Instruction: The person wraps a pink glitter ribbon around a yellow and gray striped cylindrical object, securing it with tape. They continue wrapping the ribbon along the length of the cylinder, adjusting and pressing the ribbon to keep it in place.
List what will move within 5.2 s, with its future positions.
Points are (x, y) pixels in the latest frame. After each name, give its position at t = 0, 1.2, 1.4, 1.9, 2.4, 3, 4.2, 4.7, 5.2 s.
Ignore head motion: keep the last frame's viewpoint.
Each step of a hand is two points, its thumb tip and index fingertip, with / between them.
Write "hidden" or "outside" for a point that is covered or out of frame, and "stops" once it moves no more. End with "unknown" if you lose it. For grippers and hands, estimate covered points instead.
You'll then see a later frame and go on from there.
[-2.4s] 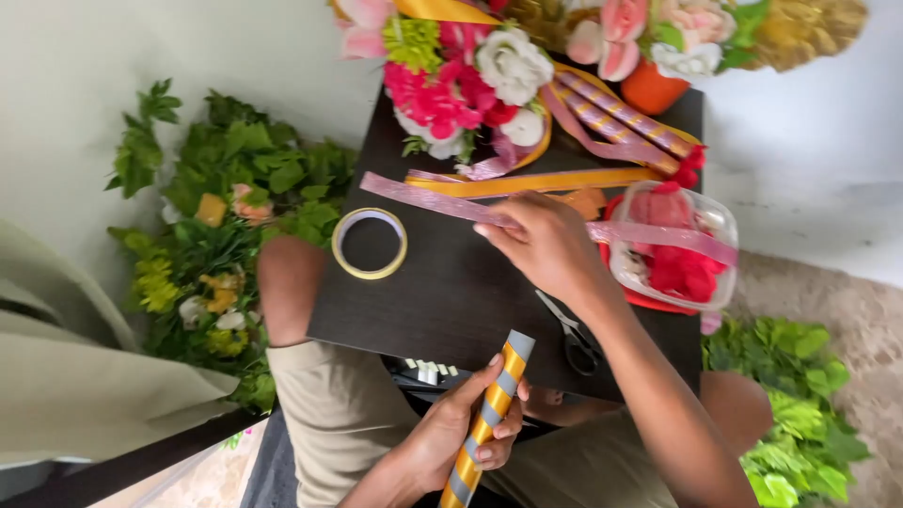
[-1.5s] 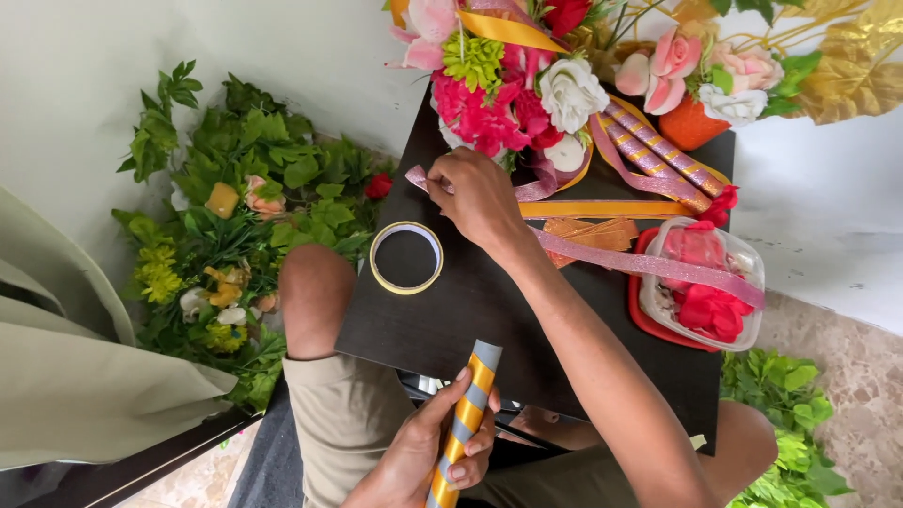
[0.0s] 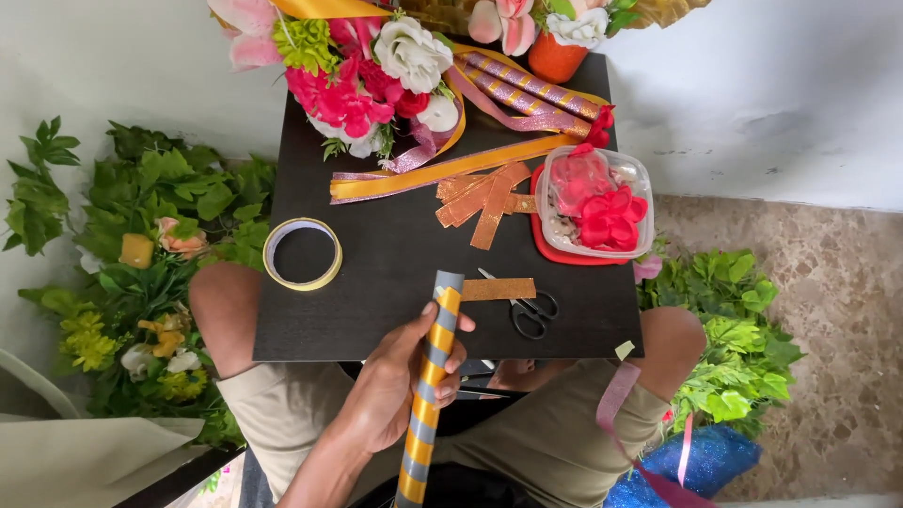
yellow and gray striped cylinder: (427, 391) (456, 356) (439, 367) (409, 374) (409, 377) (396, 388) (453, 374) (457, 383) (462, 389)
pink glitter ribbon: (611, 409) (494, 366) (481, 362) (449, 347) (452, 345) (458, 335) (495, 350) (497, 360) (505, 368)
short orange glitter ribbon strip: (498, 289) (498, 289) (498, 289) (482, 291) (470, 292) (503, 206) stops
left hand: (432, 307)/(472, 330) (478, 352)/(479, 310) (464, 349)/(478, 343) (439, 352)/(454, 352) (442, 352)/(459, 351) (447, 347)/(454, 326) (488, 361)/(492, 349) (492, 370)/(492, 393) (499, 376)/(471, 406)
right hand: (627, 432)/(638, 444) (491, 343)/(500, 355) (499, 341)/(498, 349) (492, 301)/(488, 293) (481, 297)/(481, 285) (494, 266)/(489, 249) (497, 354)/(499, 319) (501, 364)/(500, 334) (504, 373)/(505, 341)

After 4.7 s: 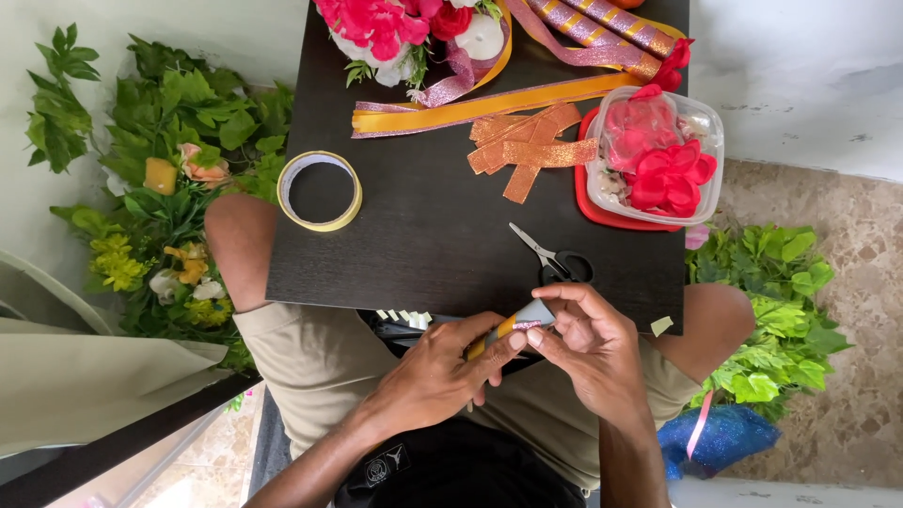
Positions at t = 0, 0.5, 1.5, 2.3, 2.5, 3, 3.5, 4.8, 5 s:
yellow and gray striped cylinder: (480, 346) (484, 352) (500, 334) (493, 337) (487, 350) (389, 437) (382, 431) (423, 289) (420, 285)
pink glitter ribbon: (526, 326) (533, 335) (542, 332) (538, 338) (532, 340) (439, 379) (423, 377) (524, 298) (523, 293)
small piece of tape: hidden hidden hidden hidden hidden hidden (431, 317) (557, 263) (555, 260)
left hand: (521, 337)/(517, 360) (527, 344)/(493, 370) (539, 328)/(523, 332) (536, 328)/(517, 346) (529, 341)/(508, 359) (422, 428)/(436, 433) (414, 417)/(410, 435) (537, 267)/(504, 285) (540, 262)/(506, 281)
right hand: (529, 330)/(531, 298) (532, 340)/(536, 306) (547, 317)/(552, 272) (543, 323)/(548, 279) (540, 336)/(544, 292) (446, 342)/(443, 334) (432, 322)/(432, 328) (559, 262)/(573, 264) (556, 260)/(573, 264)

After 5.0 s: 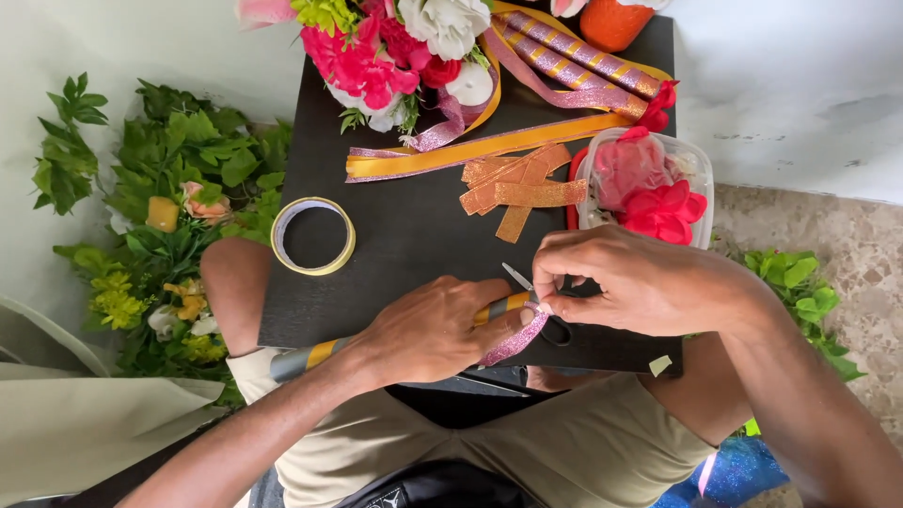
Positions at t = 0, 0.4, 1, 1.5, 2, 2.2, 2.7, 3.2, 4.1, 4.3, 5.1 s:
yellow and gray striped cylinder: (409, 334) (406, 336) (415, 339) (413, 337) (415, 332) (417, 331) (419, 326) (438, 328) (483, 264) (477, 262) (470, 255)
pink glitter ribbon: (514, 341) (511, 342) (517, 341) (509, 342) (509, 338) (512, 337) (510, 335) (506, 313) (570, 248) stops
small piece of tape: (545, 308) (538, 306) (536, 307) (536, 299) (536, 291) (537, 287) (528, 280) (523, 228) hidden hidden (541, 145)
left hand: (528, 311)/(497, 327) (524, 312)/(491, 328) (517, 317)/(502, 330) (512, 310)/(492, 324) (520, 307)/(502, 322) (522, 303)/(504, 315) (520, 297)/(504, 309) (518, 246)/(511, 288) (528, 144)/(531, 221) (518, 132)/(516, 221) (507, 132)/(506, 218)
right hand: (545, 308)/(562, 312) (543, 312)/(564, 309) (540, 300)/(532, 293) (524, 300)/(516, 298) (539, 306)/(521, 286) (539, 287)/(519, 280) (537, 289)/(515, 275) (534, 279)/(529, 268) (548, 193)/(553, 213) (537, 194)/(543, 213) (535, 194)/(549, 210)

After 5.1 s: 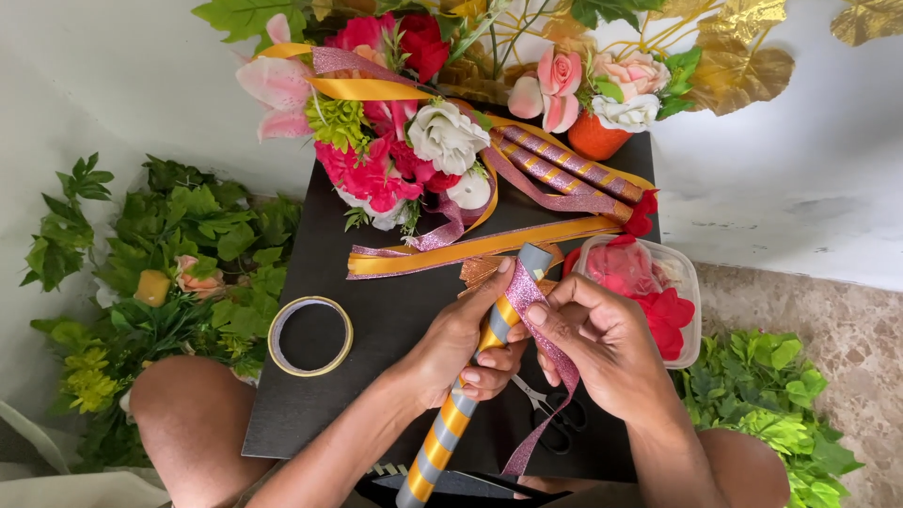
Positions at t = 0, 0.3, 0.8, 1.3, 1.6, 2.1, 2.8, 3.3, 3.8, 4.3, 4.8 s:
yellow and gray striped cylinder: (471, 377) (472, 381) (470, 387) (481, 379) (482, 367) (480, 366) (475, 367) (475, 373) (474, 375) (473, 380) (487, 361)
small piece of tape: (540, 272) (540, 277) (538, 283) (538, 278) (539, 271) (538, 272) (521, 257) (520, 259) hidden hidden hidden
left hand: (508, 259)/(507, 339) (508, 261)/(507, 342) (510, 268)/(506, 348) (513, 268)/(519, 360) (520, 274)/(525, 353) (524, 276)/(517, 354) (504, 258)/(507, 345) (501, 260)/(505, 347) (499, 262)/(499, 348) (498, 271)/(494, 353) (520, 276)/(520, 365)
right hand: (534, 315)/(548, 330) (532, 315)/(548, 329) (526, 319)/(542, 329) (532, 313)/(520, 319) (527, 306)/(521, 320) (527, 308)/(518, 317) (523, 316)/(529, 337) (520, 316)/(527, 338) (518, 317)/(525, 337) (519, 317)/(512, 321) (530, 312)/(519, 311)

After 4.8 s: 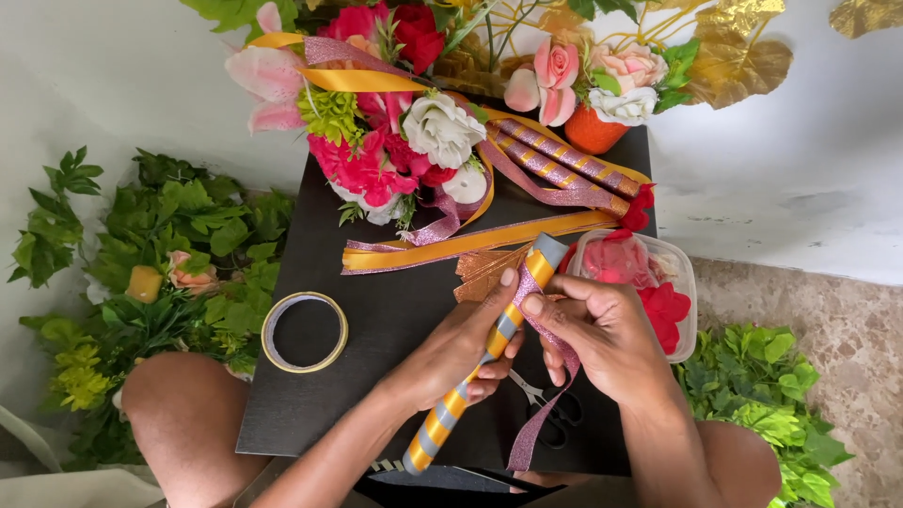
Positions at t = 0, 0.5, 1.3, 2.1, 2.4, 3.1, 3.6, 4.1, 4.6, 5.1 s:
left hand: (516, 269)/(517, 358) (519, 269)/(510, 354) (493, 247)/(493, 342) (492, 251)/(488, 344) (492, 256)/(486, 347) (506, 262)/(523, 358) (519, 272)/(516, 351) (518, 269)/(507, 352) (492, 249)/(494, 342) (488, 251)/(488, 342)
right hand: (526, 305)/(515, 303) (525, 305)/(512, 303) (522, 307)/(523, 326) (517, 307)/(521, 327) (517, 308)/(520, 326) (527, 302)/(517, 310) (528, 300)/(517, 304) (524, 304)/(516, 310) (522, 305)/(522, 325) (519, 305)/(521, 328)

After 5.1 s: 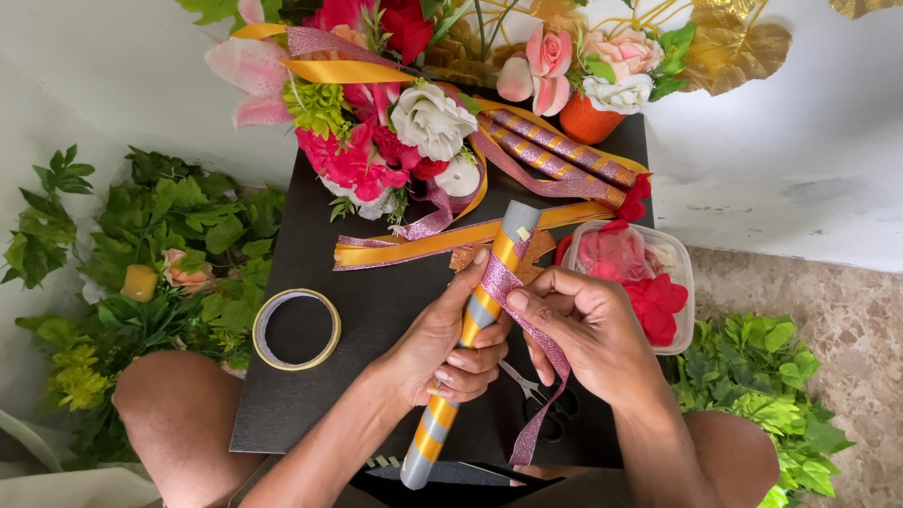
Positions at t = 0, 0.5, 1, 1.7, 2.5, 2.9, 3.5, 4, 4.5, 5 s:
yellow and gray striped cylinder: (468, 346) (468, 350) (468, 357) (479, 329) (474, 328) (475, 332) (476, 338) (477, 343) (486, 326) (485, 324)
left hand: (479, 245)/(480, 339) (476, 252)/(475, 342) (480, 263)/(471, 349) (509, 269)/(504, 345) (495, 250)/(495, 335) (490, 248)/(493, 336) (485, 253)/(485, 339) (485, 259)/(484, 342) (505, 264)/(516, 345) (509, 269)/(503, 345)
right hand: (511, 300)/(513, 323) (509, 303)/(510, 325) (507, 309)/(494, 311) (519, 297)/(508, 299) (512, 302)/(515, 322) (514, 300)/(515, 321) (509, 303)/(513, 322) (506, 302)/(496, 305) (511, 294)/(500, 299) (514, 297)/(504, 301)

